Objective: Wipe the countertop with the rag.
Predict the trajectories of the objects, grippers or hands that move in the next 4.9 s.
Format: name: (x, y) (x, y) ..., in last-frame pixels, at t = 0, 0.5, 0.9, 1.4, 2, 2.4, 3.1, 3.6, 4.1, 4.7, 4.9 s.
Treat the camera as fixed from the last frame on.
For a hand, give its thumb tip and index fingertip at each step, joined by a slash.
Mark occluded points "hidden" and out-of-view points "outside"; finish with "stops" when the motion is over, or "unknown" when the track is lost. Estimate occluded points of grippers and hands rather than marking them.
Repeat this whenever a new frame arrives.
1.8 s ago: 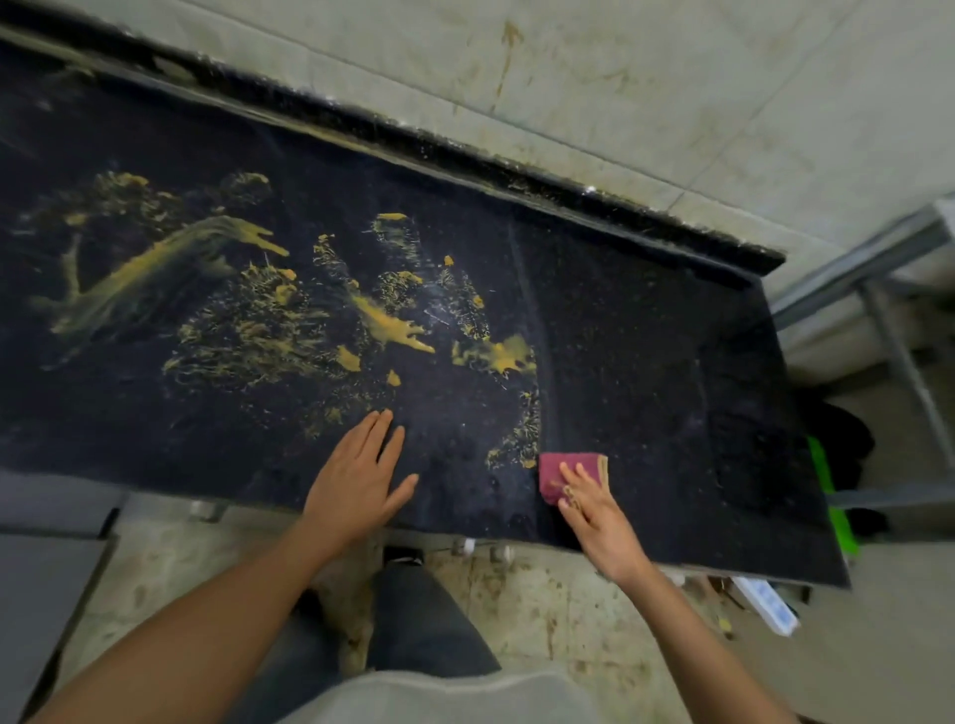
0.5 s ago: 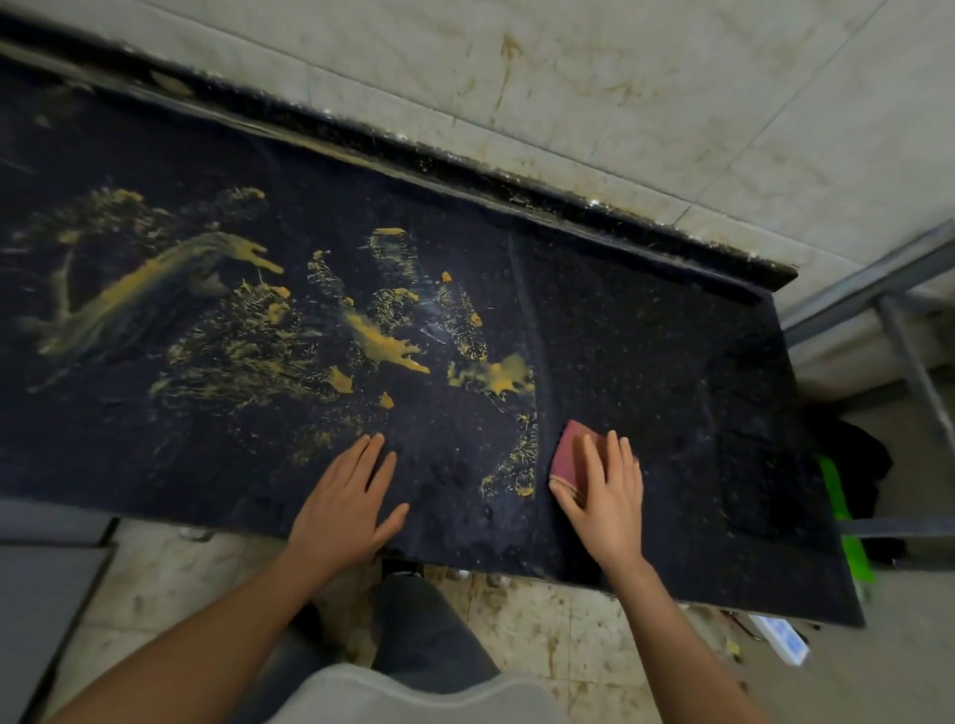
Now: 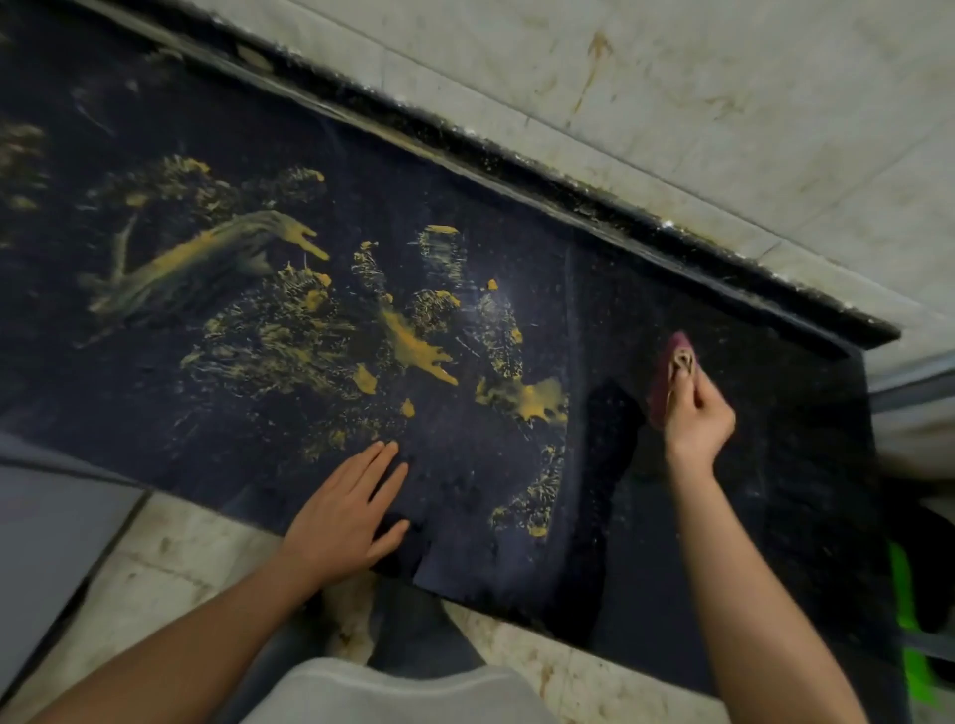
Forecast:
pink folded rag: (671, 376) (603, 265) (580, 255) (578, 304) (526, 585) (513, 600) (674, 474) (581, 308) (528, 226) (533, 390) (506, 492)
left hand: (408, 497)/(385, 471) (408, 499)/(393, 462) (410, 499)/(394, 457) (407, 501)/(384, 472) (355, 528)/(337, 528) (279, 534)/(265, 525) (247, 439)/(240, 444) (259, 417)/(235, 416) (264, 423)/(232, 413) (263, 422)/(243, 421) (259, 437)/(247, 399)
right hand: (682, 372)/(690, 362) (569, 249)/(597, 240) (548, 255)/(561, 230) (556, 308)/(565, 284) (480, 613)/(528, 529) (465, 645)/(508, 560) (651, 459)/(686, 450) (561, 299)/(576, 297) (510, 234)/(514, 219) (499, 400)/(513, 380) (473, 500)/(479, 480)

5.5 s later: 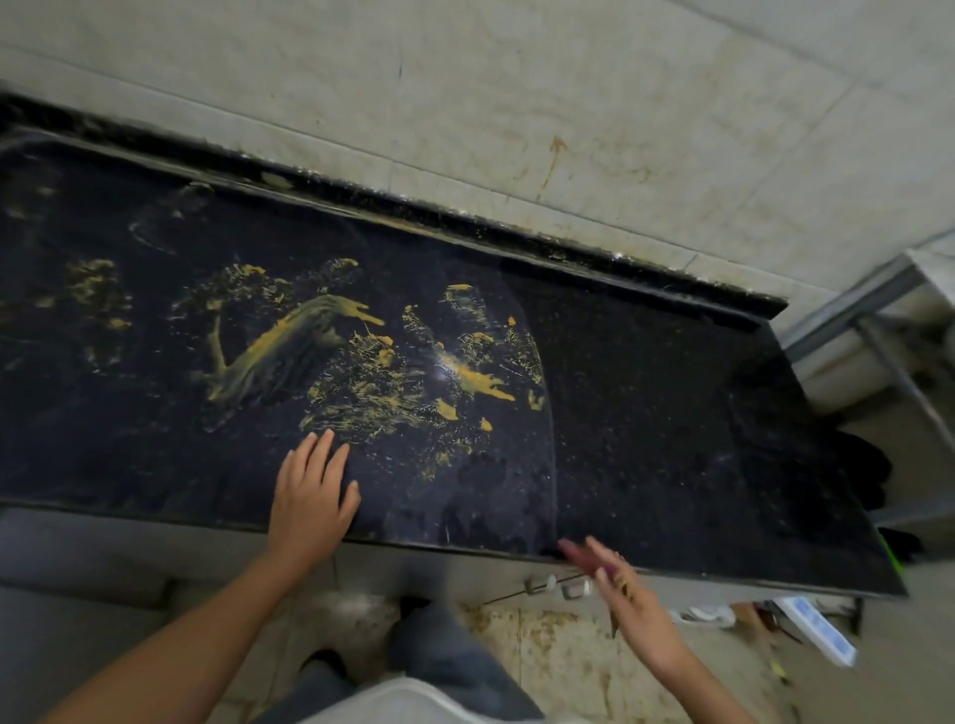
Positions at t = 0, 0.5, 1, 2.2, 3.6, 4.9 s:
pink folded rag: (586, 561) (619, 372) (494, 259) (563, 602) (585, 411) (499, 293)
left hand: (351, 482)/(334, 473) (345, 460)/(322, 466) (345, 463)/(325, 451) (356, 473)/(323, 484) (358, 467)/(322, 486) (354, 470)/(317, 477)
right hand: (587, 553)/(575, 528) (624, 351)/(621, 356) (479, 254)/(483, 260) (570, 609)/(541, 606) (576, 404)/(569, 392) (506, 306)/(491, 294)

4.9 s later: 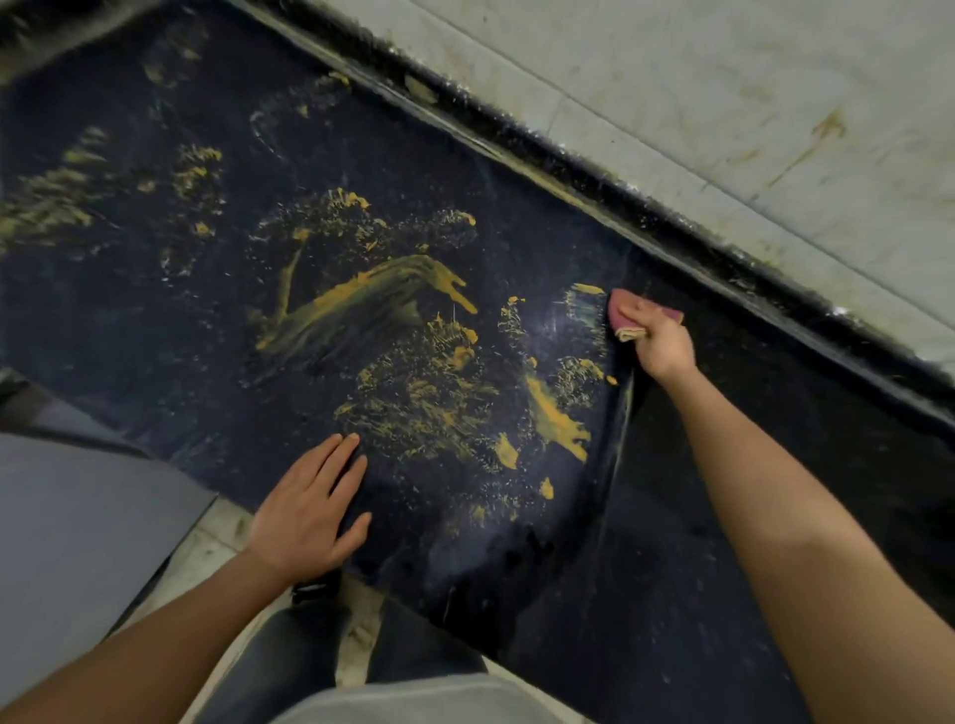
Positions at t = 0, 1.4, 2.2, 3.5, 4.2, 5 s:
pink folded rag: (637, 313) (648, 476) (635, 257) (501, 689) (629, 372) (587, 299)
left hand: (373, 488)/(341, 466) (344, 485)/(332, 451) (277, 409)/(240, 384) (252, 425)/(249, 384) (250, 393)/(235, 390) (264, 404)/(237, 390)
right hand: (639, 334)/(626, 309) (653, 481)/(649, 445) (597, 267)/(599, 249) (518, 684)/(543, 623) (613, 364)/(625, 339) (571, 304)/(582, 302)

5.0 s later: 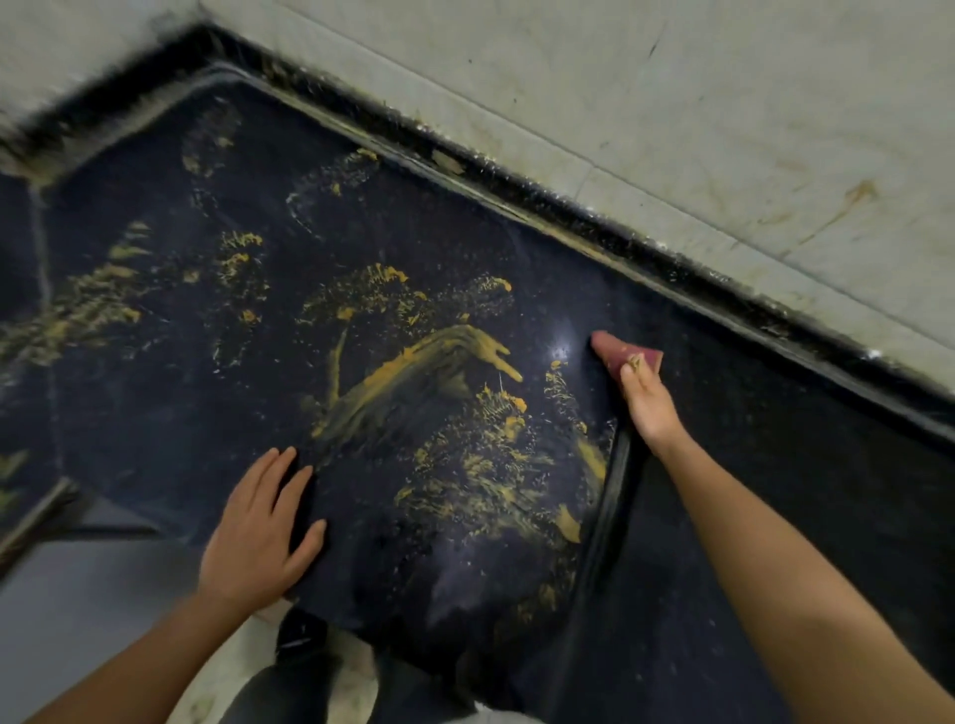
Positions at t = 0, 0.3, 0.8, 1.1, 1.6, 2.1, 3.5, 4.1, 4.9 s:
pink folded rag: (625, 357) (587, 522) outside outside (428, 624) (441, 607) (412, 608) (394, 561) (677, 450)
left hand: (326, 498)/(290, 477) (322, 499)/(299, 484) (318, 519)/(301, 490) (317, 529)/(314, 496) (403, 663)/(445, 575) (438, 552)/(439, 571) (446, 587)/(500, 542) (295, 494)/(290, 433) (294, 479)/(285, 446)
right hand: (613, 364)/(618, 357) (567, 533)/(582, 505) outside/(481, 701) outside/(543, 722) (401, 719)/(434, 575) (456, 587)/(458, 572) (495, 658)/(511, 626) (354, 589)/(423, 546) (705, 432)/(705, 443)

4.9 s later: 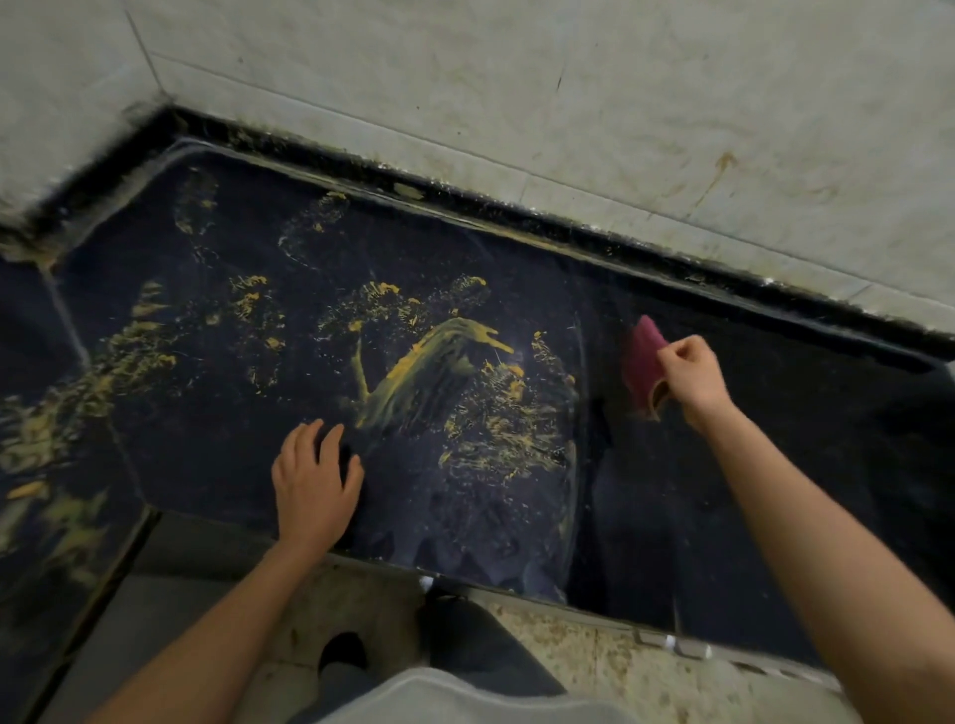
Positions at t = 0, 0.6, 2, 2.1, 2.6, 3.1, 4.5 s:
pink folded rag: (648, 366) (633, 323) (579, 585) (581, 586) (649, 446) (559, 271) (520, 541)
left hand: (350, 465)/(334, 441) (358, 438)/(324, 448) (314, 477)/(305, 464) (313, 474)/(303, 461) (292, 451)/(275, 444) (310, 437)/(288, 431) (312, 452)/(297, 421)
right hand: (664, 348)/(666, 353) (601, 311)/(622, 299) (534, 600)/(549, 542) (550, 587)/(552, 545) (613, 415)/(625, 402) (524, 255)/(547, 252) (486, 548)/(484, 534)

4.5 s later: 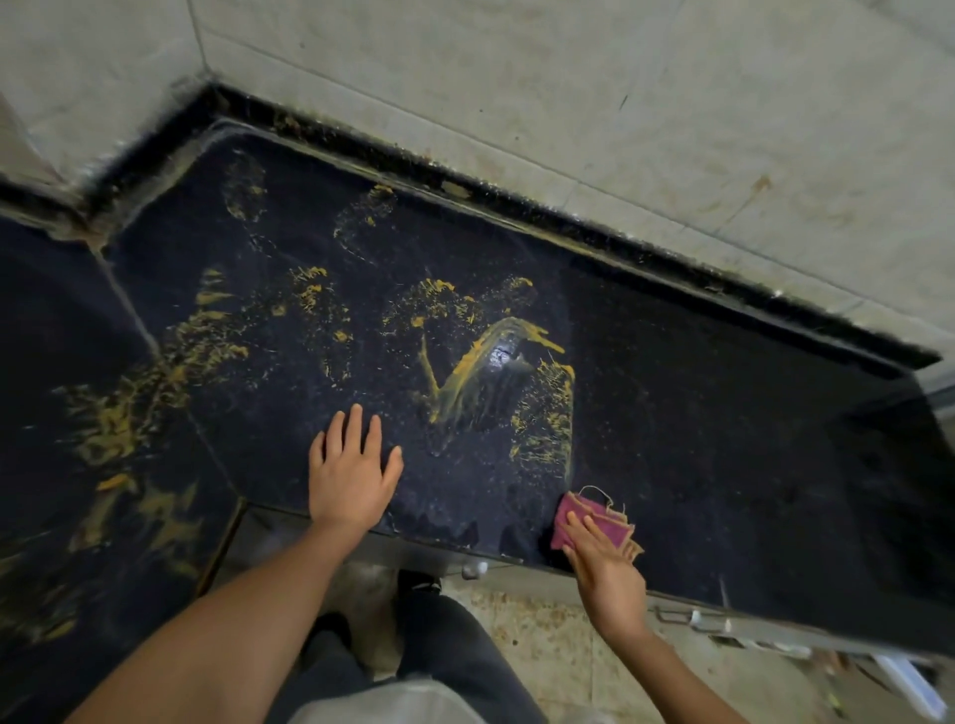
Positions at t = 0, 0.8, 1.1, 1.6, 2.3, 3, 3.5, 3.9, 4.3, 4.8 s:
pink folded rag: (594, 528) (596, 286) (579, 265) (577, 425) (563, 561) (658, 414) (579, 290) (536, 249) (545, 297) (544, 442)
left hand: (393, 446)/(371, 414) (391, 428)/(361, 433) (392, 427)/(360, 429) (389, 447)/(365, 434) (391, 452)/(367, 432) (388, 448)/(368, 439) (385, 425)/(362, 437) (389, 425)/(364, 422) (388, 430)/(363, 433) (389, 447)/(367, 439)
right hand: (564, 536)/(556, 523) (572, 288)/(581, 278) (550, 268)/(559, 257) (544, 443)/(546, 428) (558, 611)/(529, 553) (662, 398)/(663, 386) (560, 283)/(576, 275) (515, 249)/(527, 235) (525, 304)/(536, 284) (514, 457)/(527, 422)

